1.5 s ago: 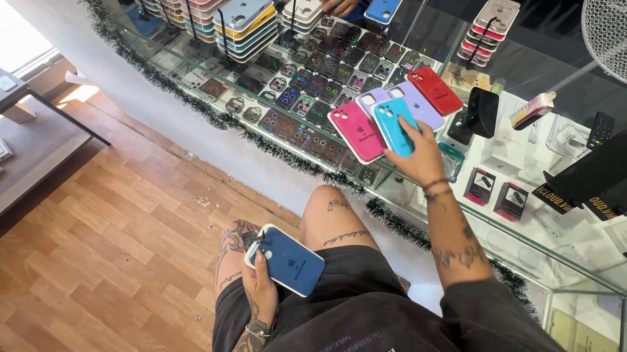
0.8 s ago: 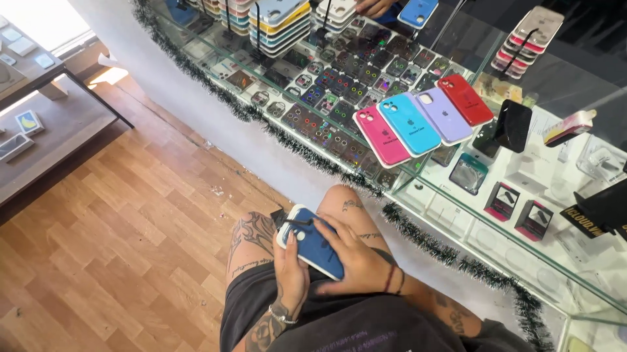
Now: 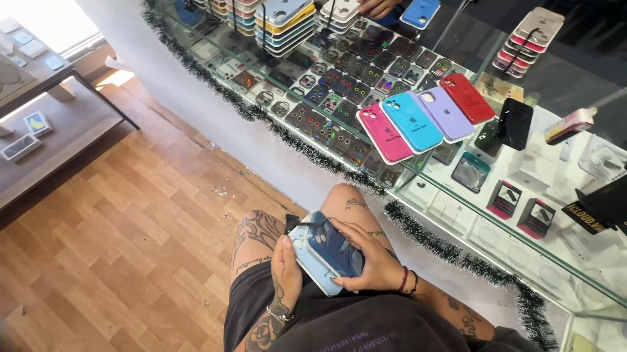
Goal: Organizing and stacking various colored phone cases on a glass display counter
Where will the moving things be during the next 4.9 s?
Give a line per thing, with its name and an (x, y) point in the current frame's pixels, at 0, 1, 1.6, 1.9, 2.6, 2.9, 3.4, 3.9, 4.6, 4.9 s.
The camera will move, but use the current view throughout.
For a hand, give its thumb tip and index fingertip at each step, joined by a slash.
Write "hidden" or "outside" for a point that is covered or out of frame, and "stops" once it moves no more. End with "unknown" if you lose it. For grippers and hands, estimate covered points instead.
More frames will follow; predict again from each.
navy blue phone case: (336, 245) (403, 197) (457, 100) (439, 112) (446, 116) stops
pale blue phone case: (312, 262) (330, 260) (326, 250) (320, 257) (321, 238) (325, 251) (399, 188) (471, 87) (468, 98) (468, 98)
black display hook: (299, 224) (307, 225) (291, 221) (289, 225) (288, 234) (284, 240) (279, 249) (265, 247) (286, 238) (319, 233)
left hand: (286, 239)/(296, 254) (303, 232)/(307, 240) (291, 230)/(299, 237) (292, 236)/(294, 235) (294, 245)/(292, 236) (292, 239)/(297, 248) (266, 235)/(285, 232) (258, 239)/(272, 241) (278, 230)/(294, 231) (313, 229)/(318, 237)
right hand: (334, 280)/(331, 223) (402, 238)/(411, 175) (447, 117)/(467, 96) (438, 122)/(448, 105) (332, 257)/(324, 219) (341, 270)/(322, 246) (404, 226)/(412, 179) (457, 103)/(471, 83) (383, 186)/(375, 178) (326, 238)/(315, 237)

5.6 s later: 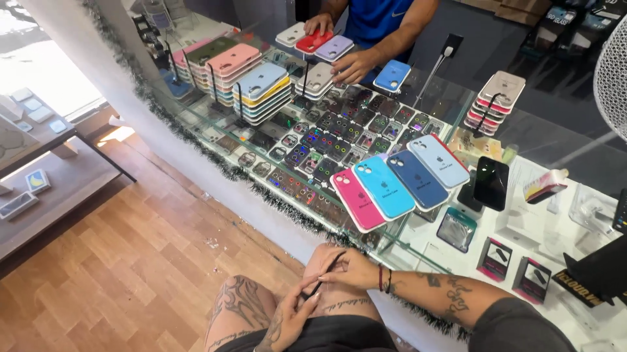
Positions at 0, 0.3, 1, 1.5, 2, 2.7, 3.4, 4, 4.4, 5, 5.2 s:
black display hook: (323, 277) (304, 284) (293, 290) (289, 299) (289, 296) (288, 297) (289, 292) (289, 285) (289, 289) (287, 299) (286, 300)
pink and yellow vape: (545, 186) (545, 186) (538, 171) (457, 174) (431, 241) (431, 250) (538, 135) (556, 184) (542, 189) stops
left hand: (313, 294)/(315, 274) (292, 295)/(303, 288) (299, 299)/(299, 299) (301, 302)/(300, 310) (298, 301)/(301, 309) (299, 303)/(300, 309) (296, 299)/(300, 305) (294, 294)/(302, 292) (295, 297)/(297, 289) (287, 301)/(287, 292) (283, 301)/(283, 292)
right hand: (317, 279)/(317, 275) (322, 260)/(317, 259) (527, 173)/(553, 171) (486, 189)/(461, 159) (425, 249)/(410, 248) (416, 256)/(411, 257) (547, 161)/(546, 136) (539, 184)/(568, 179) (533, 180)/(581, 173) (393, 191)/(396, 171) (394, 193)/(393, 175)

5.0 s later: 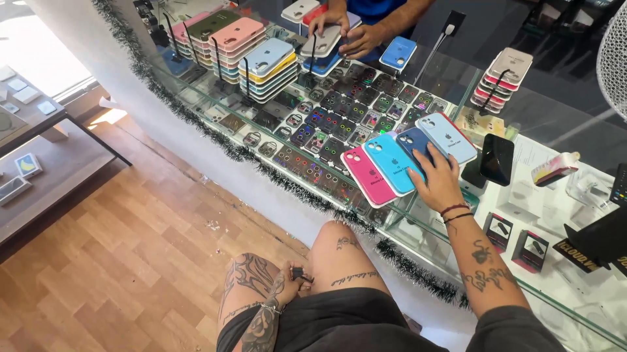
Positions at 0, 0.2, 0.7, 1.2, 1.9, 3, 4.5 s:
turquoise phone case: (393, 163) (393, 163) (390, 170) (394, 174) (388, 274) (331, 308) (325, 313)
black display hook: (302, 275) (301, 275) (290, 263) (294, 275) (298, 272) (287, 270) (270, 271)
left hand: (303, 277)/(302, 268) (299, 276)/(298, 268) (289, 267)/(287, 263) (278, 256)/(288, 262) (280, 256)/(289, 266) (271, 258)/(281, 260) (248, 262)/(260, 259)
right hand: (412, 170)/(414, 151) (413, 172)/(411, 154) (395, 197)/(396, 175) (386, 196)/(408, 194) (400, 261)/(370, 260) (313, 325)/(298, 280) (307, 334)/(294, 284)

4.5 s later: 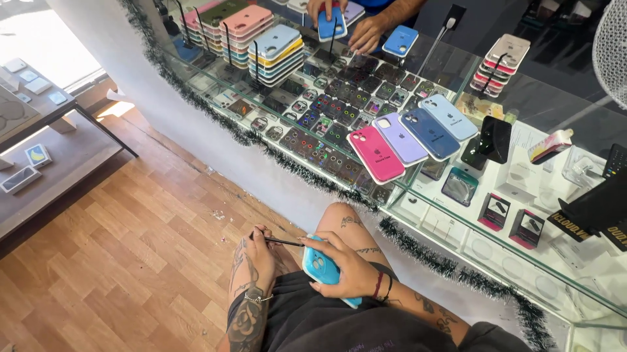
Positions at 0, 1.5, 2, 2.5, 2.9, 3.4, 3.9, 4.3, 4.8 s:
turquoise phone case: (330, 271) (326, 281) (311, 263) (311, 262) (293, 258) (313, 268) (304, 259) (297, 251) (293, 253)
navy blue phone case: (430, 134) (430, 134) (430, 134) (430, 134) (430, 134) (430, 134) (426, 131) (435, 154) (445, 169)
hot pink phone case: (376, 154) (376, 154) (371, 160) (368, 176) (339, 263) (313, 263) (316, 272) (311, 263) (307, 268)
black display hook: (277, 241) (302, 259) (291, 253) (293, 244) (289, 244) (307, 244) (293, 253) (307, 255) (305, 254)
left hand: (256, 231)/(268, 229) (304, 263)/(303, 240) (288, 256)/(290, 241) (289, 248)/(290, 237) (282, 250)/(271, 233) (303, 265)/(297, 237) (299, 261)/(293, 242) (308, 260)/(289, 239) (307, 260)/(288, 238)
right hand: (314, 286)/(302, 242) (354, 190)/(360, 165) (355, 183)/(373, 164) (358, 196)/(371, 157) (344, 293)/(324, 231) (309, 296)/(296, 239) (417, 143)/(437, 126) (435, 174)/(448, 159) (434, 180)/(464, 158)

